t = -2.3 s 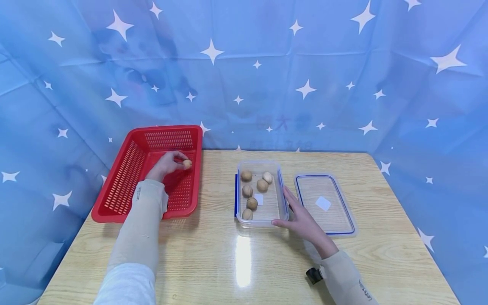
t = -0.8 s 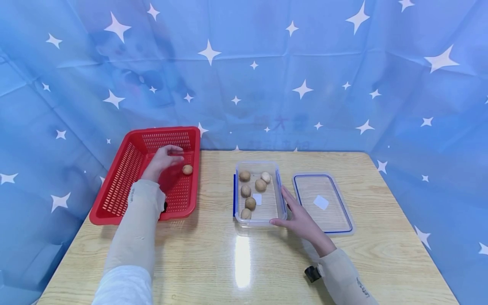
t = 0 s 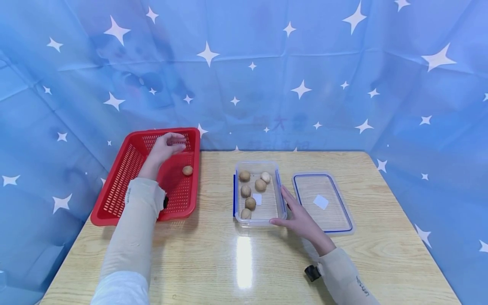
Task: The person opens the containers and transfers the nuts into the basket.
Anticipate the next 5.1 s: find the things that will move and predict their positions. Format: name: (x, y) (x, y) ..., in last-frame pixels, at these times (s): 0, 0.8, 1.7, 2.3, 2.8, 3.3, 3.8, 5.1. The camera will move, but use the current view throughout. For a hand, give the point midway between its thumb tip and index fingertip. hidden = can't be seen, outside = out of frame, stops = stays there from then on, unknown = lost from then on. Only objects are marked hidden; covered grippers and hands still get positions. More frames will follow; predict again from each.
left hand: (189, 141) (192, 126) (201, 121) (214, 127) (223, 136) (234, 149) (244, 161) (271, 178)

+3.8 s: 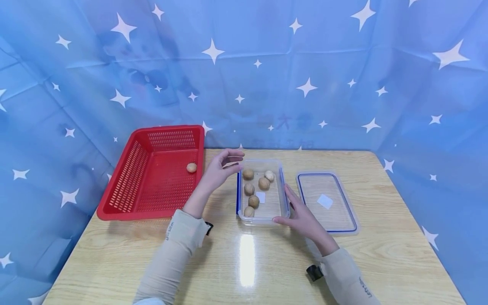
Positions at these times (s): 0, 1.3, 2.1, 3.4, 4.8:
tan walnut: (264, 184) (265, 182) (274, 191) (277, 187) (274, 176)
left hand: (248, 159) (275, 177) (282, 192) (284, 185) (282, 174)

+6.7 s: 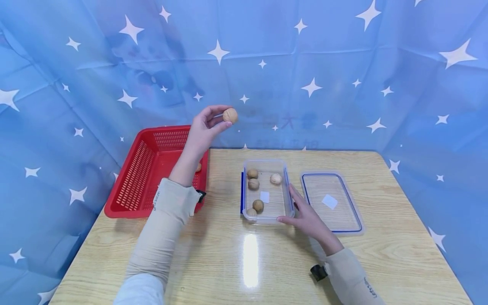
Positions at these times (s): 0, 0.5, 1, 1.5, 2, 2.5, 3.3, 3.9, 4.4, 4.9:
tan walnut: (230, 116) (206, 113) (189, 122) (187, 136) (188, 149) (189, 161) (195, 170) (202, 175) stops
left hand: (235, 115) (210, 112) (194, 120) (190, 135) (192, 148) (197, 158) (202, 169) (209, 173) (206, 161) (213, 145)

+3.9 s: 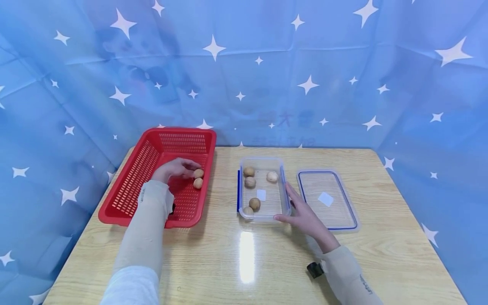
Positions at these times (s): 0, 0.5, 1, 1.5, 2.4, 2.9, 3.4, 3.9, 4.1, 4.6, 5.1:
left hand: (205, 171) (202, 159) (209, 143) (225, 132) (257, 146) (269, 160) (276, 170) (279, 176) (280, 179) stops

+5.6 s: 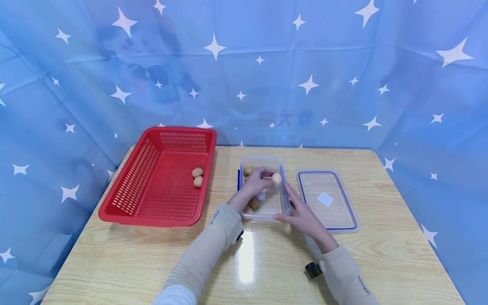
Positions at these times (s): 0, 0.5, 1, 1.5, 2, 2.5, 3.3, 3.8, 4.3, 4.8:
pale cream walnut: (276, 179) (278, 159) (269, 131) (229, 111) (199, 120) (190, 136) (188, 169) (191, 174) stops
left hand: (282, 177) (284, 157) (273, 130) (233, 111) (203, 119) (193, 135) (196, 169) (197, 173) (195, 168) (197, 156)

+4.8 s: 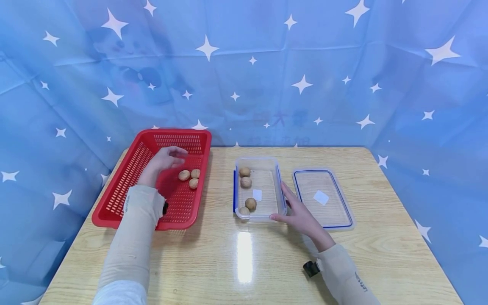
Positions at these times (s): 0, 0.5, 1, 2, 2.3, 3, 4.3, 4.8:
brown walnut: (245, 172) (245, 172) (245, 172) (245, 172) (245, 172) hidden (272, 192) (272, 191)
left hand: (191, 157) (200, 144) (216, 134) (251, 148) (258, 155) (266, 167) (279, 190) (279, 190)

